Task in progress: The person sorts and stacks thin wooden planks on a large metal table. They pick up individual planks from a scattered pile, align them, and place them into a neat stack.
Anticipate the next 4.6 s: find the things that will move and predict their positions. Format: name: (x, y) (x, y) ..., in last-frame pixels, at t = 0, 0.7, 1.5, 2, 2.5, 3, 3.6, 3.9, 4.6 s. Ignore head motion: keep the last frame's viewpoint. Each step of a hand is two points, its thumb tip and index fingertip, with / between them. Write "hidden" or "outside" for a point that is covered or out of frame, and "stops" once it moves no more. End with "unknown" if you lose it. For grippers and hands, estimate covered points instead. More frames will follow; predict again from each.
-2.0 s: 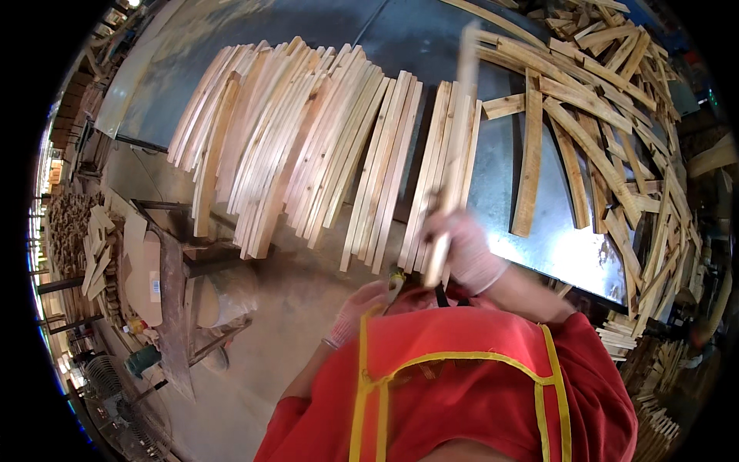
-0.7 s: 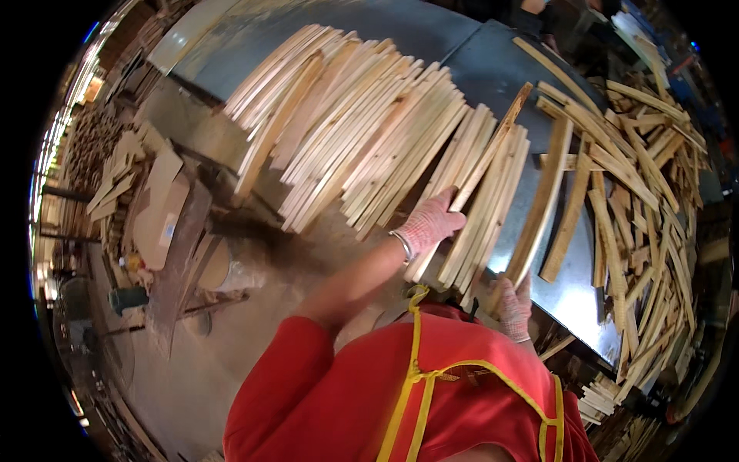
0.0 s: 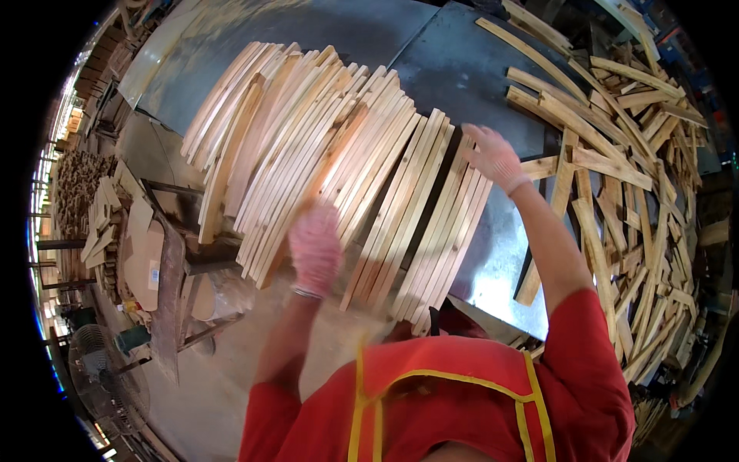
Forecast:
reddish wooden plank: (312, 191) (335, 167) (335, 167) (335, 167) (335, 167) (335, 167) hidden hidden hidden
curved wooden plank: (445, 214) (472, 161) (345, 175) hidden hidden hidden hidden hidden hidden
long curved wooden plank: (557, 208) (557, 208) (557, 208) (557, 208) (557, 208) (557, 208) (557, 208) (557, 208) (489, 192)
pale wooden plank: hidden hidden (571, 119) (564, 102) (466, 225) (424, 212) (409, 187) (329, 156) (325, 140)
left hand: (333, 238)/(329, 210) (463, 160)/(471, 130) (333, 207)/(333, 198) (442, 197)/(427, 164) (436, 239)/(420, 228) (333, 210)/(327, 201) (282, 210)/(275, 185) (239, 180)/(233, 159) (421, 211)/(410, 178)
right hand: (463, 152)/(467, 130) (514, 180)/(481, 173) (487, 139)/(491, 127) (578, 103)/(559, 95) (484, 217)/(480, 212) (417, 236)/(430, 212) (378, 207)/(393, 209) (304, 172)/(324, 174) (460, 224)/(485, 210)

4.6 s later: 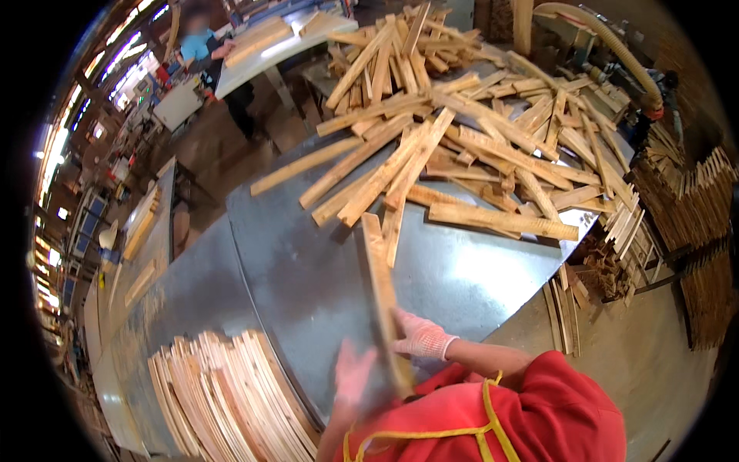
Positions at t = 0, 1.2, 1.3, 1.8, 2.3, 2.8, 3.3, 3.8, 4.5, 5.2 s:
saw-marked wooden plank: (502, 221) (323, 332) (310, 347) (287, 379) (287, 379) (287, 379) (287, 379) hidden hidden hidden
pair of thin wooden planks: hidden (384, 191) (384, 191) (384, 191) (388, 199) (329, 318) (320, 356) hidden hidden hidden
pair of curved wooden planks: hidden hidden hidden (517, 166) (478, 184) (383, 245) (327, 341) hidden hidden hidden
golden wooden plank: hidden hidden hidden hidden hidden (417, 180) (417, 180) (418, 177) (361, 276) (311, 375)
yellowish wooden plank: hidden hidden hidden hidden hidden hidden hidden hidden (471, 155) (431, 256)
left hand: (373, 354)/(346, 342) (366, 364)/(352, 347) (336, 377)/(327, 364) (326, 331)/(296, 315) (400, 261)/(372, 245) (359, 370)/(356, 356) (357, 378)/(324, 369) (342, 361)/(310, 346) (383, 304)/(356, 290) (331, 386)/(306, 376)
right hand: (397, 335)/(400, 303) (342, 348)/(344, 331) (362, 341)/(365, 318) (520, 175)/(531, 164) (505, 199)/(506, 167) (385, 263)/(375, 244) (342, 366)/(344, 347) (410, 230)/(411, 224) (468, 141)/(479, 125) (429, 254)/(432, 229)

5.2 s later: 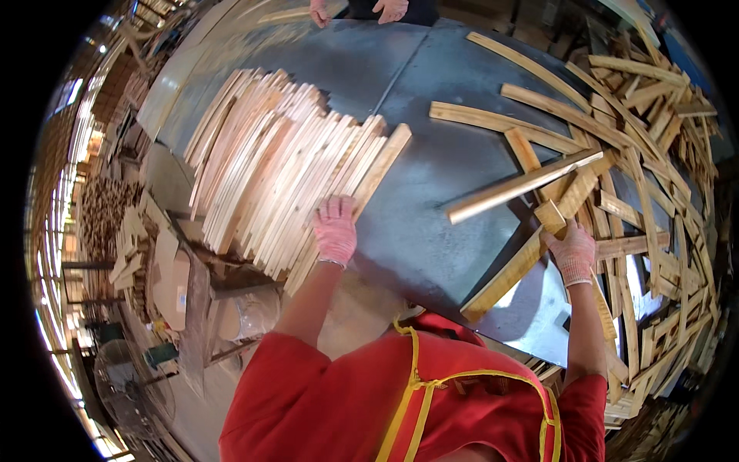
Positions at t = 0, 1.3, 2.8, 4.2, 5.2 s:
yellowish wooden plank: (540, 240) (532, 247) (375, 209) hidden hidden
orange-brown wooden plank: hidden (577, 175) (541, 202) (377, 214) hidden
broad tan wooden plank: hidden hidden hidden (539, 193) (415, 160)
left hand: (359, 222)/(352, 195) (465, 191)/(462, 155) (416, 243)/(403, 205) (418, 253)/(422, 216) (383, 252)/(369, 220)
right hand: (543, 237)/(564, 226) (547, 227)/(572, 212) (493, 250)/(488, 244) (537, 237)/(556, 213) (377, 247)/(376, 238)

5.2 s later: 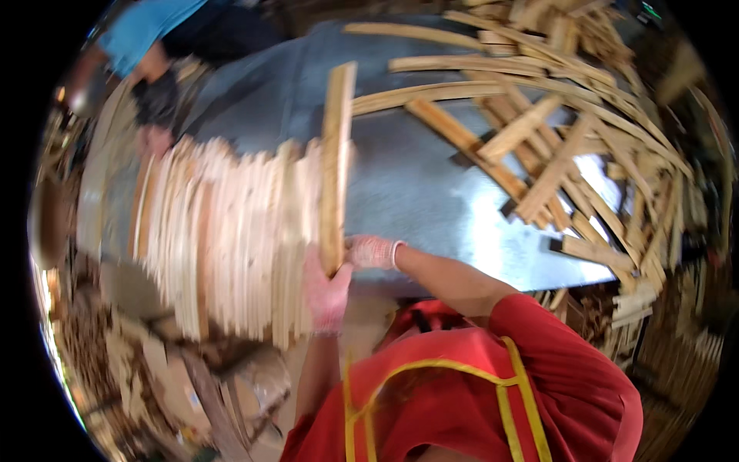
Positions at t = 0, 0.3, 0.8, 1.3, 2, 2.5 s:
broad tan wooden plank: (335, 167) (422, 152) (333, 233) (333, 233) hidden hidden
rough golden wooden plank: (520, 128) (520, 128) (534, 135) (433, 204) (336, 233) (437, 178)
light brown wooden plank: (557, 167) (557, 167) (557, 167) (555, 165) (374, 226) (445, 183)
left hand: (344, 267)/(317, 244) (403, 278)/(379, 241) (462, 265)/(449, 229) (444, 240)/(439, 232) (354, 270)/(347, 253) (425, 262)/(406, 236)
right hand: (338, 265)/(333, 257) (419, 212)/(411, 198) (526, 187)/(533, 157) (542, 184)/(557, 166) (384, 240)/(368, 242) (431, 236)/(422, 218)

